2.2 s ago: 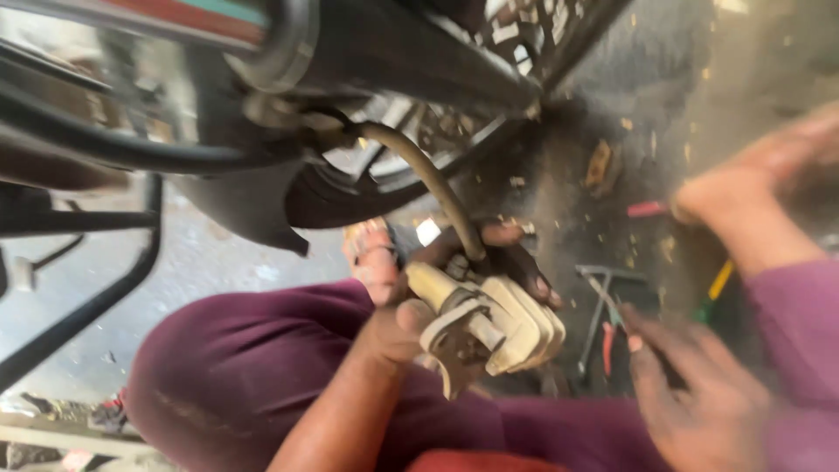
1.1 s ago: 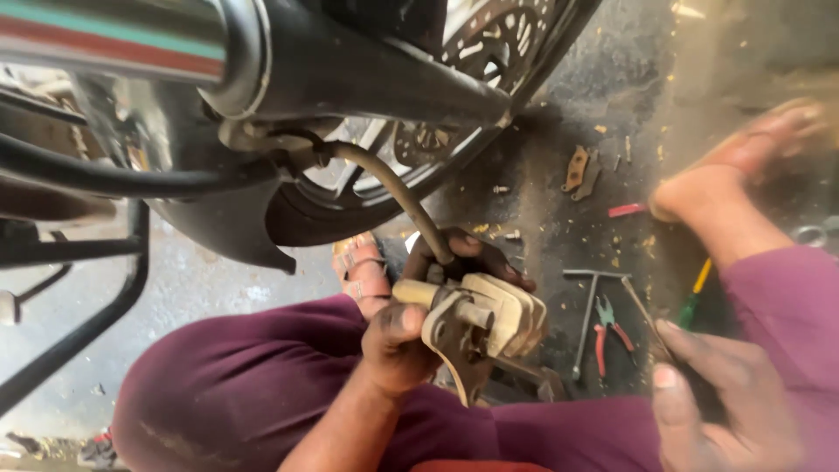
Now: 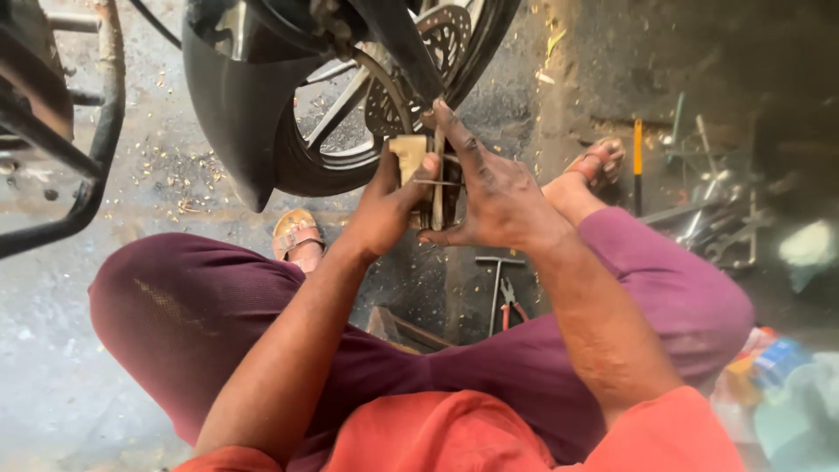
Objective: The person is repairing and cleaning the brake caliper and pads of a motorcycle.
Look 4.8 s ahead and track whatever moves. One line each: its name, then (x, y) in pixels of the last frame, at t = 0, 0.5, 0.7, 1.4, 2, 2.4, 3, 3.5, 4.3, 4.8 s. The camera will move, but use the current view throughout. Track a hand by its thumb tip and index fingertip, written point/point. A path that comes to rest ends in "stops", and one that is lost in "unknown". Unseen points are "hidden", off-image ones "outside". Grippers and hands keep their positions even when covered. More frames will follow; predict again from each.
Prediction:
tan brake caliper: (417, 177) (420, 174) (423, 174) (426, 166) (432, 168) (434, 170) (430, 165) (433, 168) (435, 163) (429, 167)
metal caliper mounting bracket: (438, 181) (441, 189) (444, 191) (445, 185) (456, 192) (458, 195) (456, 183) (456, 193) (458, 188) (459, 186)
small green-handled screwdriver: (443, 184) (428, 176) (428, 175) (417, 183) hidden hidden hidden hidden hidden hidden
left hand: (430, 160)/(420, 137) (433, 168)/(426, 139) (434, 165)/(431, 137) (437, 155)/(425, 134) (445, 166)/(422, 135) (450, 168)/(426, 134) (446, 167)/(433, 128) (449, 170)/(423, 142) (448, 165)/(423, 138) (446, 170)/(403, 148)
right hand: (426, 239)/(450, 103) (427, 242)/(444, 126) (425, 246)/(443, 130) (426, 235)/(446, 113) (443, 240)/(445, 135) (441, 244)/(450, 135) (444, 240)/(459, 113) (434, 240)/(451, 135) (435, 242)/(455, 129) (505, 166)/(506, 151)

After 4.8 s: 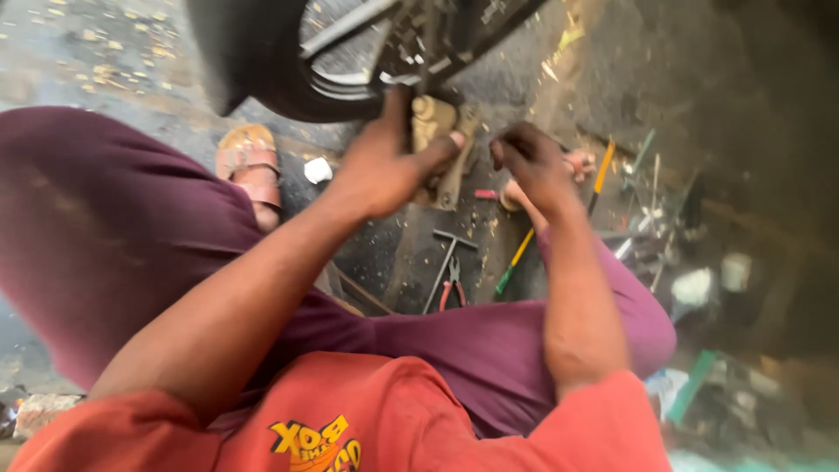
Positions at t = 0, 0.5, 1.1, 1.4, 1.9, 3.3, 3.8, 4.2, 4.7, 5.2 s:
tan brake caliper: (431, 131) (423, 127) (431, 120) (430, 120) (421, 114) (440, 131) (440, 127) (447, 134) (446, 117) (442, 135)
metal caliper mounting bracket: (458, 164) (481, 122) (504, 97) (494, 104) (474, 116) (467, 175) (463, 171) (471, 168) (482, 165) (515, 169)
T-handle socket wrench: (443, 265) (443, 265) (460, 254) (465, 232) (528, 162) (514, 241) (511, 243) (535, 237) (465, 208) (442, 261)
left hand: (455, 142)/(405, 99) (458, 160)/(412, 101) (459, 157)/(423, 95) (456, 162)/(425, 89) (444, 163)/(406, 76) (451, 169)/(404, 79) (447, 175)/(410, 91) (459, 175)/(413, 86) (478, 127)/(442, 84) (460, 164)/(459, 102)
right hand: (492, 156)/(496, 140) (411, 247)/(416, 243) (438, 264)/(453, 261) (442, 235)/(450, 237) (495, 225)/(483, 225) (546, 288)/(544, 255) (566, 303)/(569, 269) (551, 310)/(544, 273) (476, 240)/(482, 234) (447, 235)/(549, 104)

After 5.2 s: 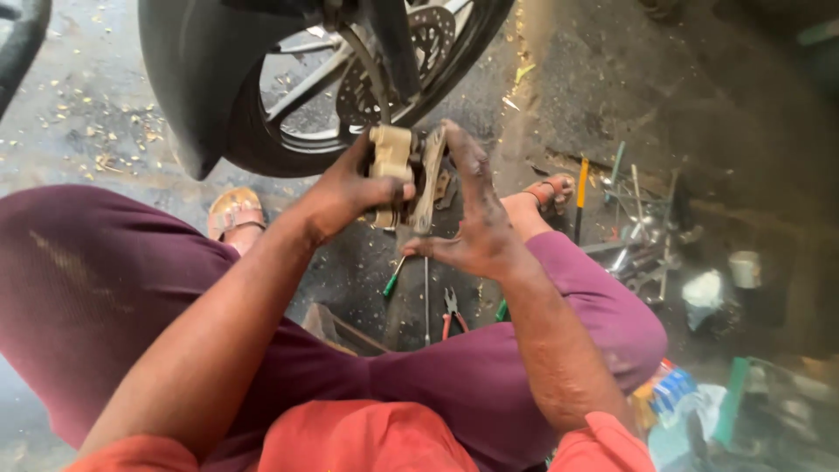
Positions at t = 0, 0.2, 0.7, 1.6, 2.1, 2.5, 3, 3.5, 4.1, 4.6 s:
tan brake caliper: (391, 168) (395, 173) (387, 164) (420, 182) (423, 178) (427, 171) hidden hidden hidden (480, 226)
metal caliper mounting bracket: (429, 181) (436, 172) (512, 149) (524, 160) (428, 240) stops
grey cleaning rag: hidden hidden hidden hidden hidden hidden hidden (525, 426) (563, 418) (652, 308)
left hand: (407, 188)/(404, 139) (404, 189)/(411, 146) (366, 164)/(410, 141) (410, 203)/(442, 220) (446, 181)/(424, 152) (450, 178)/(433, 161) (424, 183)/(413, 167) unknown
right hand: (405, 252)/(463, 128) (402, 244)/(460, 122) (462, 241)/(546, 122) (474, 231)/(511, 168) (410, 265)/(422, 235) (484, 229)/(493, 216) (733, 358)/(750, 357) (537, 433)/(539, 437) (595, 455)/(605, 453) (722, 347)/(696, 344)

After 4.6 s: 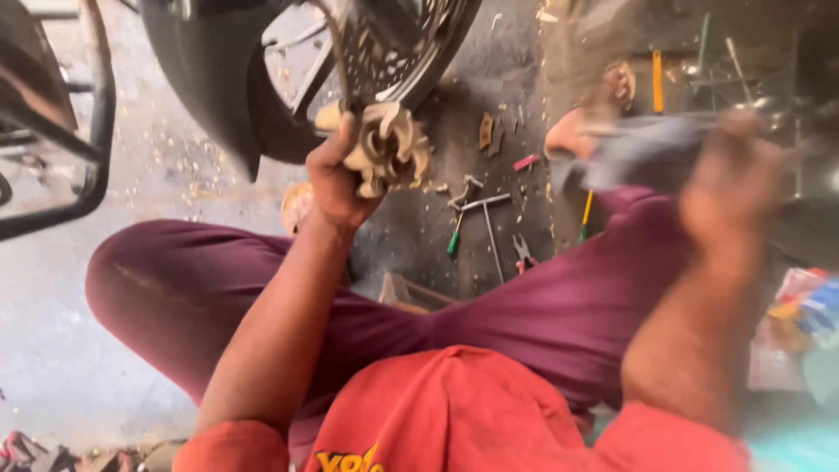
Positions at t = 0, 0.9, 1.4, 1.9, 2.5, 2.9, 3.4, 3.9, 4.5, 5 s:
tan brake caliper: (383, 147) (334, 143) (345, 137) (363, 119) (335, 133) (308, 150) (311, 148) (323, 155) (316, 150) (321, 166)
grey cleaning rag: (642, 151) (271, 232) (259, 150) (260, 117) (266, 144) (420, 221) (427, 125) (356, 187) (358, 102) (377, 168)
left hand: (344, 124)/(393, 116) (250, 151)/(294, 118) (285, 150)/(306, 127) (316, 157)/(326, 123) (269, 138)/(309, 130) (231, 117)/(280, 107) (248, 108)/(310, 107) (273, 107)/(310, 114) (264, 102)/(308, 106) (270, 117)/(307, 120)
right hand: (732, 159)/(710, 169) (303, 239)/(311, 194) (273, 199)/(269, 137) (255, 150)/(254, 77) (326, 202)/(309, 186) (464, 210)/(439, 195) (437, 179)/(436, 145) (391, 162)/(373, 136) (357, 165)/(358, 119) (395, 160)/(401, 136)

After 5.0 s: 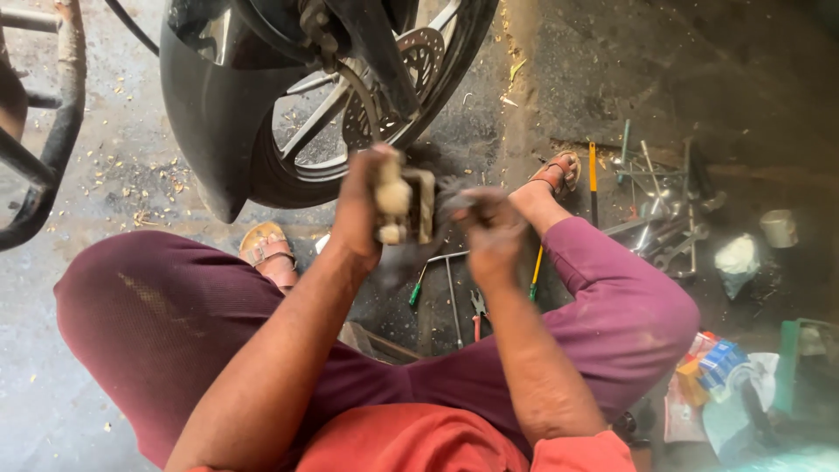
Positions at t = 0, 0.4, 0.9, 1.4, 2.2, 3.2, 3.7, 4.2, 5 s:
tan brake caliper: (402, 203) (398, 203) (404, 195) (395, 185) (402, 188) (415, 184) (431, 179) (420, 193) (434, 185)
grey cleaning rag: (439, 216) (468, 249) (451, 246) (413, 215) (428, 225) (533, 240) (479, 207) (456, 205) (491, 213)
left hand: (377, 149)/(402, 159) (372, 150)/(411, 167) (364, 151)/(409, 164) (355, 169)/(404, 169) (381, 160)/(397, 169) (388, 155)/(438, 179) (405, 154)/(419, 153) (387, 168)/(414, 161) (401, 160)/(417, 151)
right hand: (457, 213)/(470, 195) (428, 251)/(409, 234) (420, 285)/(434, 255) (387, 246)/(380, 224) (412, 248)/(415, 231) (603, 247)/(572, 261) (463, 249)/(470, 218) (430, 239)/(436, 212) (538, 215)/(531, 208)

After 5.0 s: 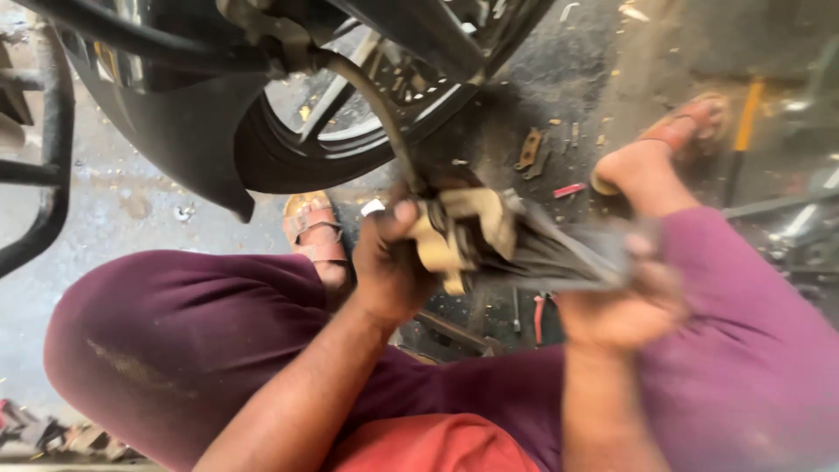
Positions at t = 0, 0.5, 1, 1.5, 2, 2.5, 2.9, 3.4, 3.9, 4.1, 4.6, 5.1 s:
tan brake caliper: (461, 233) (479, 198) (456, 225) (434, 249) (399, 240) (411, 251) (400, 266) (422, 293) (462, 249) (463, 246) (466, 237) (457, 244)
grey cleaning rag: (557, 252) (621, 229) (503, 225) (453, 253) (473, 232) (476, 281) (444, 236) (496, 324) (555, 277) (547, 288) (490, 280) (472, 282)
left hand: (406, 207)/(445, 168) (439, 184)/(477, 163) (427, 224)/(468, 181) (406, 227)/(426, 145) (381, 219)/(417, 152) (369, 204)/(408, 181) (366, 204)/(415, 209) (345, 210)/(447, 215) (387, 175)/(477, 197) (389, 182)/(476, 198) (394, 218)/(458, 202) (418, 234)/(447, 193)
right hand: (633, 268)/(623, 256) (687, 296)/(672, 296) (407, 315)/(477, 226) (435, 283)/(466, 231) (387, 304)/(408, 234) (517, 278)/(531, 248) (413, 267)/(420, 179) (534, 312)/(533, 273) (602, 315)/(593, 288) (596, 326)/(589, 289) (455, 317)/(467, 296) (460, 288)/(474, 262)

